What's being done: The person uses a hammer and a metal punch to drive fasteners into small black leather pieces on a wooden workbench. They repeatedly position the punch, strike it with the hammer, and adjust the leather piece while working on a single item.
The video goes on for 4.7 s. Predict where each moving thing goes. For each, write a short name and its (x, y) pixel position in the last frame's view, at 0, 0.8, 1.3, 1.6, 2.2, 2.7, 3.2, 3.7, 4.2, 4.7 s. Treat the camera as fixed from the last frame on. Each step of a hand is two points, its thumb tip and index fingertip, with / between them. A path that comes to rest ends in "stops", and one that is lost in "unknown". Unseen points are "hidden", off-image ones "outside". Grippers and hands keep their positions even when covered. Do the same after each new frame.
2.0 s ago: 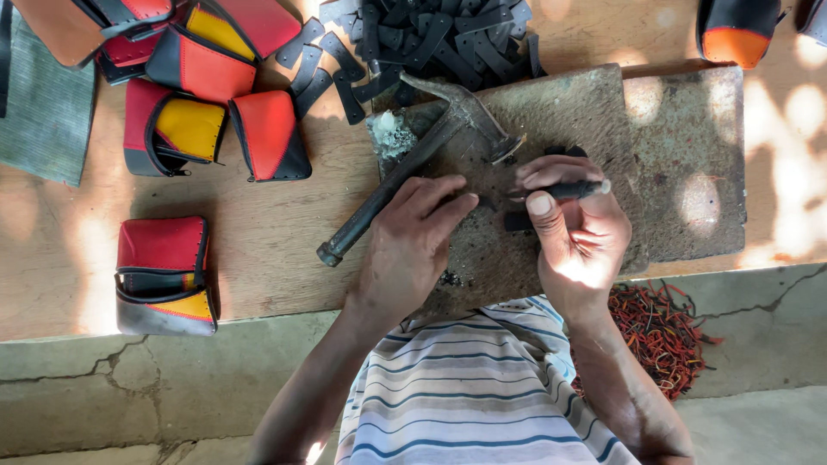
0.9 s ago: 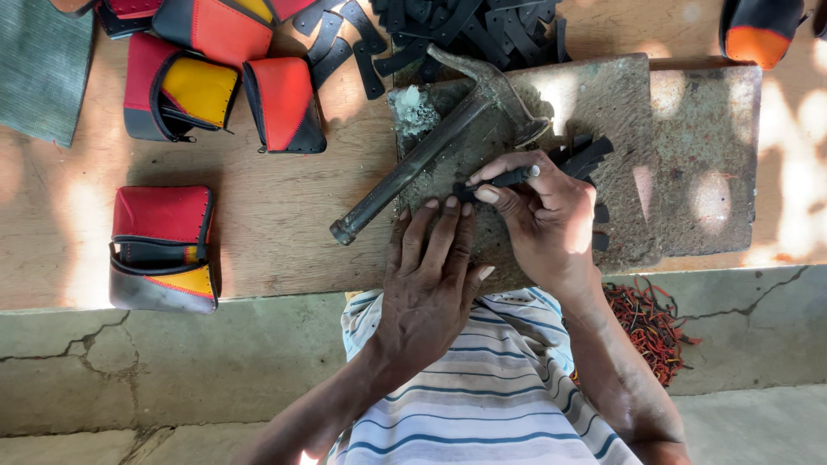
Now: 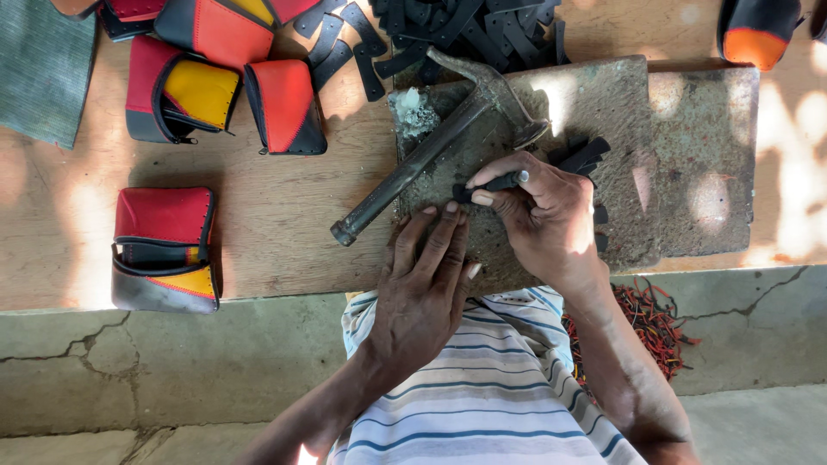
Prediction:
metal claw hammer: (442, 137) (444, 139) (447, 134) (379, 63) (421, 144) (456, 105) (447, 122) stops
black-wrapped metal punch: (500, 183) (500, 183) (497, 182) (488, 187) (489, 186) (493, 186) (526, 162) (556, 163) (532, 171) (512, 166)
small black leather strip: (464, 195) (464, 198) (465, 197) (466, 200) (472, 205) (471, 200) (492, 201) (473, 200) (475, 185) (466, 181)
left hand: (475, 269)/(460, 219) (424, 172)/(397, 164) (425, 167)/(389, 146) (360, 159)/(346, 144) (381, 201)/(341, 141) (433, 146)/(433, 102) (466, 190)/(445, 180) (470, 184)/(456, 160) (476, 195)/(477, 147) (471, 239)/(470, 192)
right hand: (483, 188)/(482, 182) (504, 192)/(481, 184) (502, 195)/(480, 178) (499, 203)/(477, 189) (490, 200)/(486, 198) (494, 201)/(479, 188) (499, 165)/(505, 160) (529, 166)/(534, 159) (508, 176)/(512, 163) (487, 172)/(493, 161)

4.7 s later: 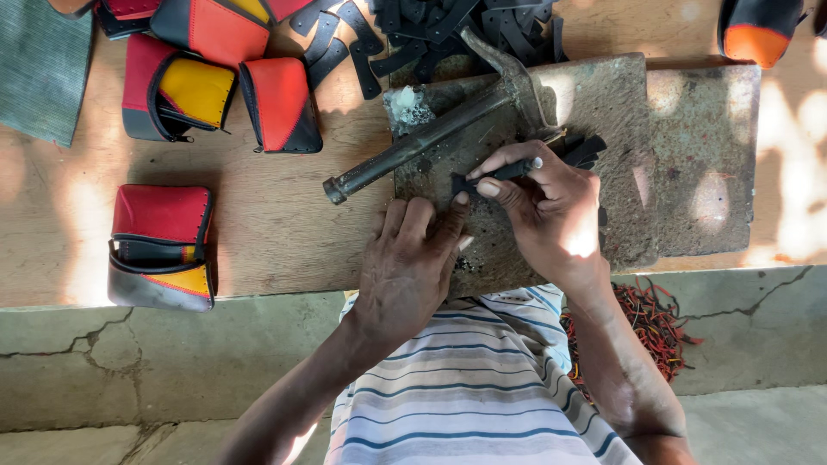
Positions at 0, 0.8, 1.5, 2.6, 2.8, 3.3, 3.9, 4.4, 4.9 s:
metal claw hammer: (439, 128) (439, 128) (439, 127) (404, 112) (427, 161) (468, 165) (457, 129) (438, 130) (438, 130)
black-wrapped metal punch: (507, 172) (503, 173) (498, 175) (492, 188) (494, 188) (502, 193) (510, 169) (595, 146) (750, 125)
small black leather strip: (461, 186) (462, 187) (460, 185) (468, 202) (472, 205) (486, 209) (477, 196) (492, 186) hidden
left hand: (467, 244)/(466, 198) (399, 210)/(398, 208) (379, 177)/(374, 166) (355, 168)/(352, 117) (362, 228)/(365, 153) (388, 225)/(415, 160) (420, 170)/(414, 116) (472, 206)/(470, 178) (567, 153)/(564, 153)
right hand: (482, 177)/(488, 167) (487, 178)/(480, 173) (507, 190)/(478, 174) (495, 193)/(478, 187) (487, 198)/(479, 189) (499, 204)/(483, 195) (500, 175)/(488, 172) (566, 149)/(560, 140) (722, 121)/(711, 109)

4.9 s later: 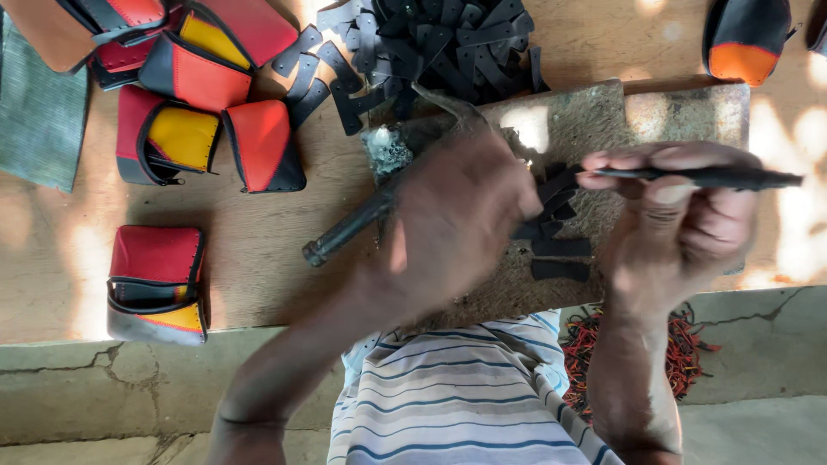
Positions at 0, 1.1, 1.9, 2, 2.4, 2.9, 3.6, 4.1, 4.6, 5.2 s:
metal claw hammer: (403, 185) (403, 185) (403, 185) (403, 185) (403, 185) (400, 184) (392, 166) (337, 168) (352, 251) (384, 239)
black-wrapped metal punch: (698, 177) (511, 215) (477, 214) (475, 214) (465, 226) (464, 216) (460, 216) (460, 221) (457, 223) (458, 235)
small black leather strip: hidden (457, 227) (436, 230) (436, 229) (430, 232) (434, 232) (435, 232) (437, 237) (440, 240) (444, 239)
left hand: (529, 199)/(525, 200) (443, 246)/(434, 220) (307, 191)/(294, 195) (312, 195)/(299, 198) (315, 197)/(306, 197) (357, 201)/(339, 190) (377, 190)/(360, 188) (319, 204)/(306, 201) (304, 289)/(289, 232) (315, 260)/(331, 205)
right hand: (669, 175)/(662, 158) (489, 221)/(493, 206) (455, 222)/(456, 212) (453, 222)/(455, 212) (448, 230)/(443, 223) (483, 226)/(448, 219) (468, 230)/(445, 222) (476, 237)/(446, 226) (470, 234)/(457, 229) (467, 240)/(450, 226)

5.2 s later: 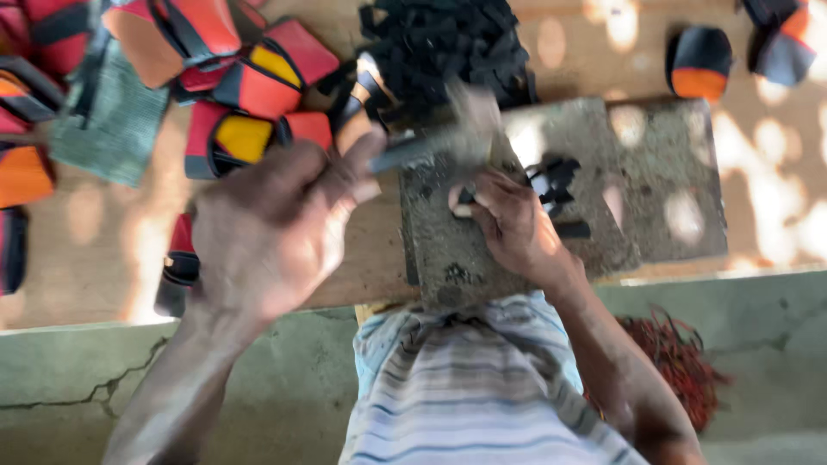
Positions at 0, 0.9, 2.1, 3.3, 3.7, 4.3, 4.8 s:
metal claw hammer: (411, 151) (429, 140) (429, 140) (426, 138) (417, 134) (355, 119) (374, 112)
black-wrapped metal punch: (467, 195) (507, 160) (482, 175) (476, 177) (469, 174) (467, 183) (463, 188)
small black leather strip: (454, 203) (460, 197) (447, 187) (446, 192) (446, 190) (448, 197) (450, 203)
left hand: (355, 177)/(372, 124) (483, 218)/(450, 169) (386, 178)/(371, 125) (386, 163)/(376, 141) (401, 168)/(387, 158) (340, 159)/(317, 143) (347, 162)/(349, 89)
right hand: (474, 202)/(460, 185) (486, 164)/(489, 159) (473, 183)/(461, 172) (483, 189)/(458, 179) (478, 190)/(453, 173) (472, 195)/(453, 186) (478, 200)/(460, 189)

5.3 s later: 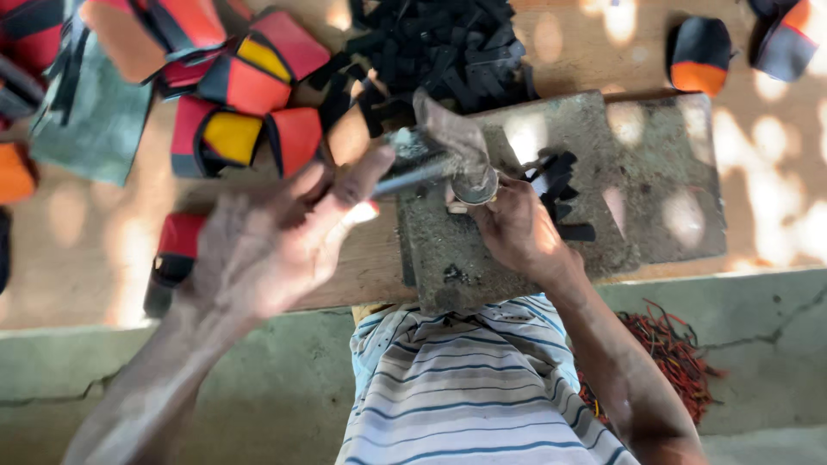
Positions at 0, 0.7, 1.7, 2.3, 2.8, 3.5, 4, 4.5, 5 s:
metal claw hammer: (411, 176) (432, 146) (414, 152) stops
black-wrapped metal punch: (468, 195) (484, 174) (609, 116) (651, 112) (659, 129) (541, 170) (543, 166) (493, 177) (487, 176)
small black leather strip: hidden hidden hidden hidden (518, 112) (468, 185) (463, 173) (452, 194) (447, 192)
left hand: (341, 204)/(376, 159) (407, 175)/(411, 143) (464, 105)/(459, 117) (533, 174)/(557, 108) (493, 129)/(499, 108) (449, 201)/(451, 147) (449, 191)/(431, 127) (453, 215)/(429, 137) (436, 206)/(418, 140)
right hand: (471, 206)/(454, 194) (476, 182)/(468, 179) (583, 113)/(589, 107) (625, 110)/(628, 110) (631, 129)/(635, 115) (515, 176)/(519, 178) (518, 170)/(526, 163) (469, 187)/(474, 174) (465, 186)/(469, 173)

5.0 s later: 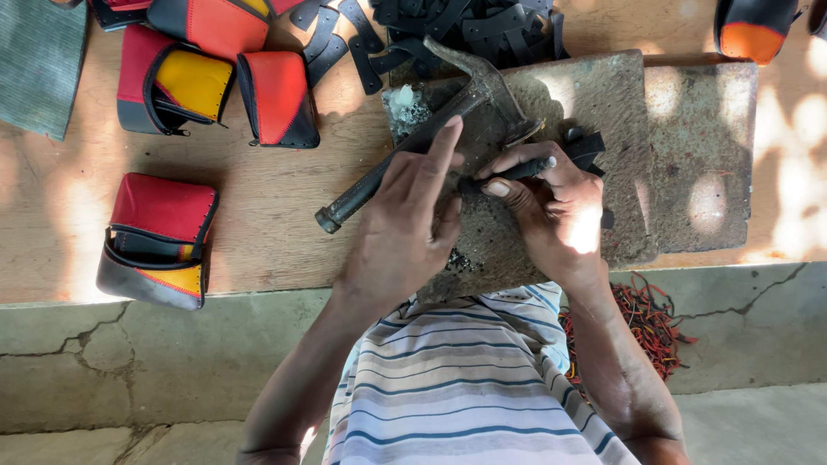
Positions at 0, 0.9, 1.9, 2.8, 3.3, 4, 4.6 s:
metal claw hammer: (429, 130) (429, 130) (439, 158) (453, 93) (457, 115) stops
black-wrapped metal punch: (518, 171) (504, 175) (494, 185) (503, 187) (512, 172) (603, 152) (539, 165)
small black leather strip: (469, 187) (467, 188) (481, 202) (483, 201) (464, 199) (516, 191) (480, 185)
left hand: (451, 199)/(443, 123) (373, 160)/(364, 115) (372, 187)/(359, 162) (416, 126)/(421, 97) (474, 217)/(458, 173) (501, 200)/(523, 126) (468, 202)/(474, 117)
right hand: (489, 180)/(497, 165) (488, 181)/(486, 174) (497, 192)/(480, 176) (494, 196)/(490, 185) (483, 179)/(503, 164) (571, 155)/(589, 149) (516, 173)/(525, 159)

